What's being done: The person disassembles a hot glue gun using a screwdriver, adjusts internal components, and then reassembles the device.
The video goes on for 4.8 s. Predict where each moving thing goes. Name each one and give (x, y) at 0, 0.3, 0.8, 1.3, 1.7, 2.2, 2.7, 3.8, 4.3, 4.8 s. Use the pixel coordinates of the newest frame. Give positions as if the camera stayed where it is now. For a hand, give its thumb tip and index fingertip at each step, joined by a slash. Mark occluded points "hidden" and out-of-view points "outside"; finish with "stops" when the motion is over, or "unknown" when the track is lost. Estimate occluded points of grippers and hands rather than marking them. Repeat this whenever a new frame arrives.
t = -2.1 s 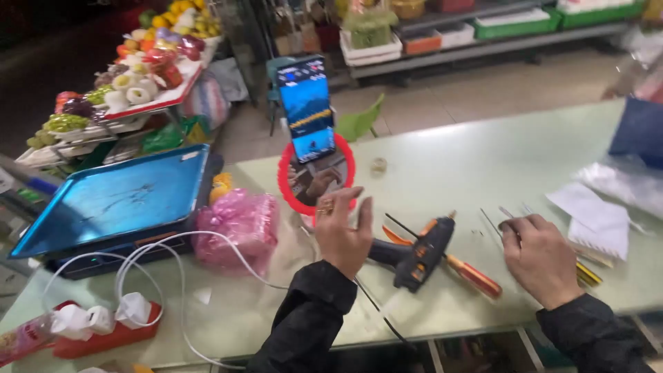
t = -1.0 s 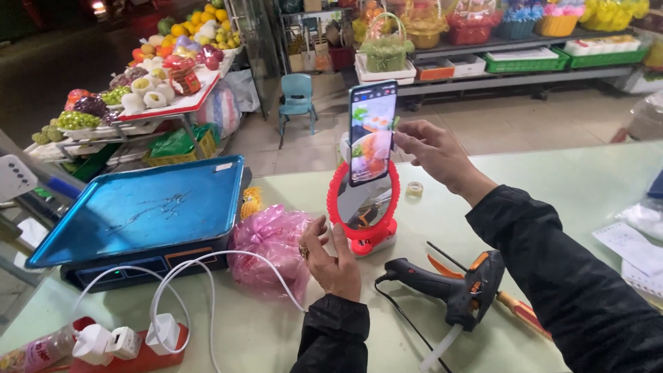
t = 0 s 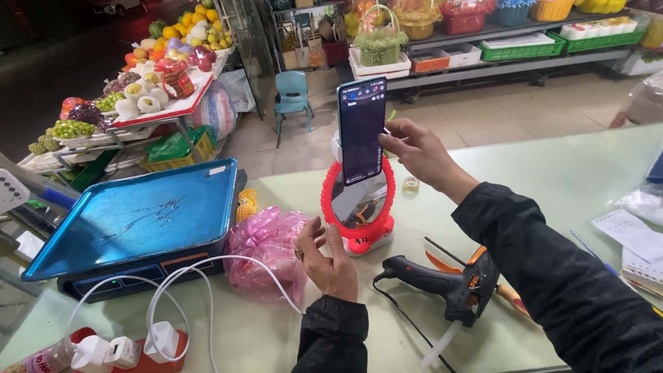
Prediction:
right hand: (376, 136)/(378, 128) (379, 151)/(380, 124) (375, 160)/(380, 124) (371, 161)/(384, 117) (349, 149)/(388, 110) (333, 136)/(386, 113) (333, 138)/(385, 120) (339, 136)/(383, 115) (340, 135)/(386, 116) (338, 138)/(393, 110)

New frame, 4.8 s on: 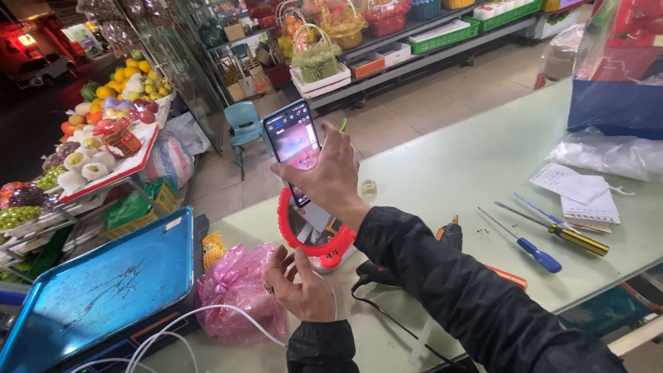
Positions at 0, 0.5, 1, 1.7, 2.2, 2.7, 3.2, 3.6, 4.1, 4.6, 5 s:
black hot glue gun: (448, 240) (448, 240) (503, 253) (479, 250) (500, 272) (524, 275) (547, 268) (602, 257) (600, 255) (581, 255) (545, 254)
blue-handled screwdriver: (520, 241) (520, 241) (534, 244) (511, 332) (471, 333) (477, 330) (501, 323) (519, 310) (500, 322) (454, 291) (458, 286)
left hand: (296, 253)/(281, 248) (313, 250)/(299, 247) (469, 292)/(433, 246) (348, 238)/(382, 236) (360, 256)/(395, 265) (381, 264)/(400, 256) (401, 255)/(411, 252) (432, 249)/(430, 248) (443, 253)/(429, 227) (445, 242)/(420, 214) (433, 237)/(401, 213)
right hand: (273, 166)/(320, 127) (547, 209)/(555, 199) (529, 252)/(539, 248) (524, 346)/(491, 329) (490, 349)/(457, 326) (493, 332)/(452, 314) (510, 336)/(491, 317) (507, 319)/(505, 279) (502, 321)/(494, 336) (449, 293)/(452, 291) (460, 300)/(450, 271)

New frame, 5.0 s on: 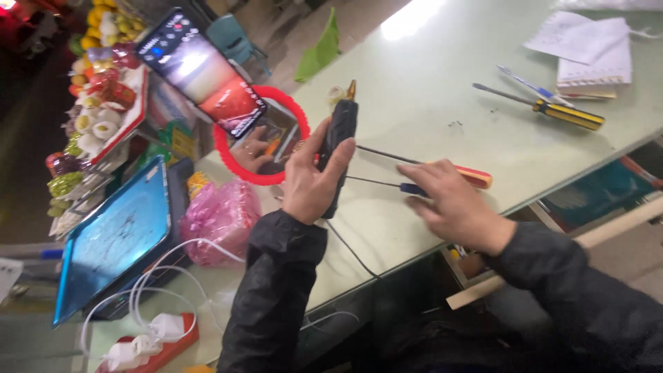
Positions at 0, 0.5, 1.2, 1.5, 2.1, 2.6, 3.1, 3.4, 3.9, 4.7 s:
black hot glue gun: (338, 157) (328, 154) (310, 162) (311, 163) (306, 157) (314, 161) (296, 157) (307, 159) (304, 157) (280, 160)
blue-handled screwdriver: (399, 186) (408, 206) (389, 201) (387, 201) (387, 191) (393, 209) (380, 184) (390, 184) (389, 190) (376, 194)
left hand: (351, 142)/(329, 119) (333, 137)/(324, 111) (315, 143)/(323, 131) (321, 144)/(315, 121) (311, 134)/(310, 124) (326, 143)/(316, 119) (294, 136)/(304, 127) (308, 138)/(314, 128) (305, 139)/(306, 118) (267, 142)/(289, 138)
right hand: (405, 199)/(395, 171) (422, 215)/(405, 211) (405, 206)/(386, 190) (400, 193)/(393, 214) (389, 193)/(391, 190) (393, 212)/(375, 221) (388, 192)/(383, 179) (399, 194)/(403, 183) (400, 201)/(391, 189) (393, 203)/(381, 198)

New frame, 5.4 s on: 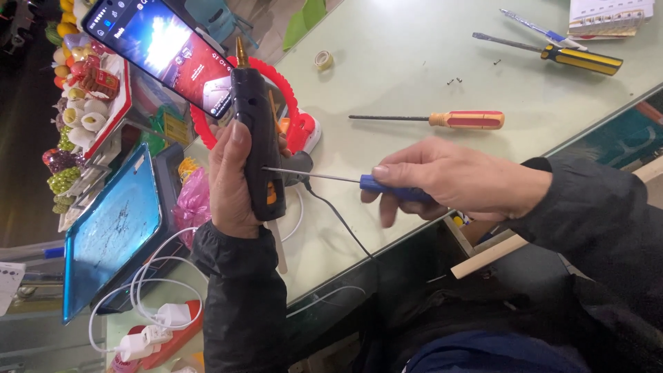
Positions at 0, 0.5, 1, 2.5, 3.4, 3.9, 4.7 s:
black hot glue gun: (259, 143) (265, 144) (263, 144) (263, 149) (267, 150) (264, 147) (242, 148)
blue-handled screwdriver: (358, 181) (363, 172) (361, 167) (366, 172) (356, 176) (347, 150) (350, 186)
left hand: (240, 128)/(270, 122) (251, 127)/(276, 115) (249, 125)/(275, 120) (250, 131)/(275, 125) (259, 132)/(260, 109) (261, 124)/(255, 109) (223, 134)/(241, 122)
right hand: (372, 172)/(366, 211) (369, 172)/(381, 199) (359, 155)/(371, 162) (361, 189)/(363, 147) (364, 170)/(364, 192) (345, 145)/(357, 156) (356, 198)/(342, 179)

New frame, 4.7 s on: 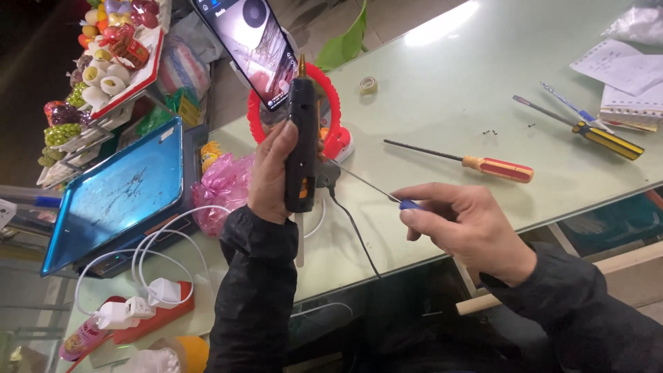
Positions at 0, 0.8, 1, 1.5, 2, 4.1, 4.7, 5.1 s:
black hot glue gun: (302, 145) (311, 147) (311, 147) (318, 151) (331, 149) hidden (346, 115) (347, 119)
blue-handled screwdriver: (400, 202) (393, 203) (392, 203) (402, 197) (403, 195) hidden (456, 233) (441, 184)
left hand: (293, 128)/(307, 122) (303, 130)/(320, 123) (304, 130)/(322, 122) (324, 136)/(327, 116) (343, 132)/(332, 109) (414, 101)/(414, 91) (338, 93)/(356, 86) (340, 100)/(359, 85)
right hand: (405, 214)/(393, 195) (399, 216)/(383, 197) (399, 211)/(382, 198) (409, 206)/(402, 194) (415, 191)/(403, 193) outside/(599, 221) (473, 235)/(442, 201) (465, 195)/(432, 178)

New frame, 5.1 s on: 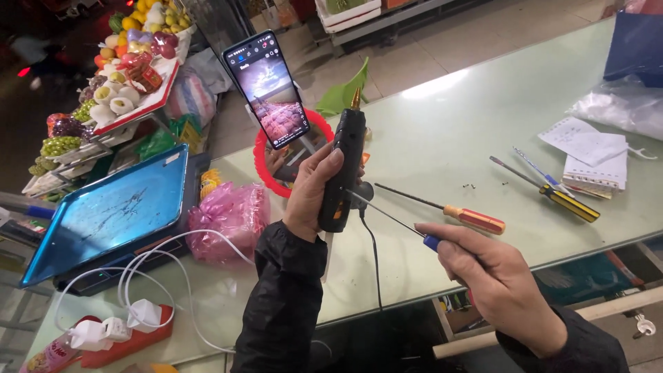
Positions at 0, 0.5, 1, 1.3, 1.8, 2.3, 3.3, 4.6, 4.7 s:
black hot glue gun: (344, 170) (346, 171) (358, 175) (364, 174) (398, 151) (441, 133) (457, 137) (411, 127) (412, 130)
blue-handled screwdriver: (423, 236) (421, 237) (425, 244) (434, 233) (459, 199) (498, 175) (524, 155) (531, 179) (526, 168)
left hand: (339, 154)/(356, 141) (343, 156)/(360, 141) (361, 163)/(370, 142) (376, 163)/(380, 140) (423, 136)/(408, 122) (474, 118)/(454, 111) (492, 124)/(467, 117) (430, 109)/(419, 102) (430, 109)/(422, 104)
right hand: (443, 248)/(415, 229) (442, 246)/(415, 227) (439, 245)/(412, 256) (432, 250)/(437, 237) (449, 211)/(461, 198) (490, 182)/(498, 170) (503, 160)/(501, 164) (531, 174)/(515, 181) (521, 186)/(507, 169)

